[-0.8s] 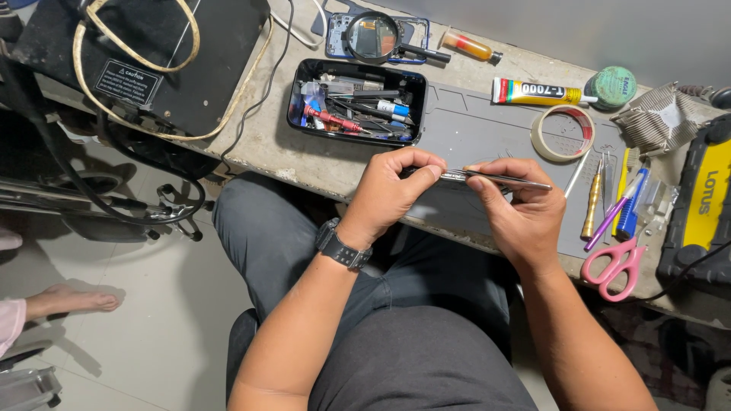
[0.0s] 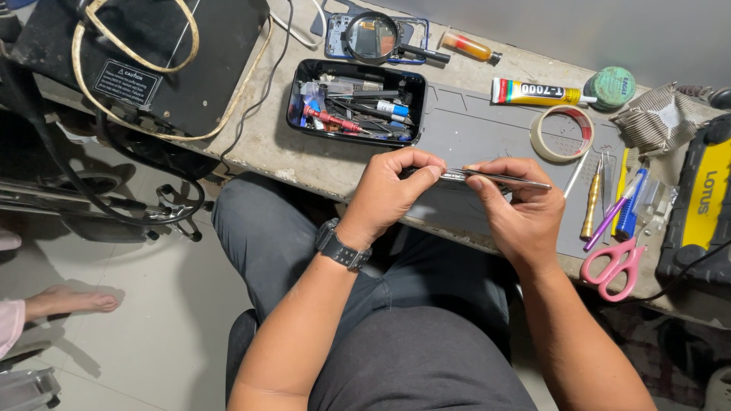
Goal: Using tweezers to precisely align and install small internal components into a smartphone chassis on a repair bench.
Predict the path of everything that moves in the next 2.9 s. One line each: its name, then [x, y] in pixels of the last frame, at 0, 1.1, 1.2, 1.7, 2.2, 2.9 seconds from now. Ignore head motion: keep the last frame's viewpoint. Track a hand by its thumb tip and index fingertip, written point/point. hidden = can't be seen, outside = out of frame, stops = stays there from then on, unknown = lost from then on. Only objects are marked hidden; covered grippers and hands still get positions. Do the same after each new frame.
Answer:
left hand: [439, 171]/[446, 166] [438, 170]/[446, 163] [439, 170]/[445, 163] [439, 168]/[446, 162] [437, 167]/[443, 160] [430, 154]/[431, 162]

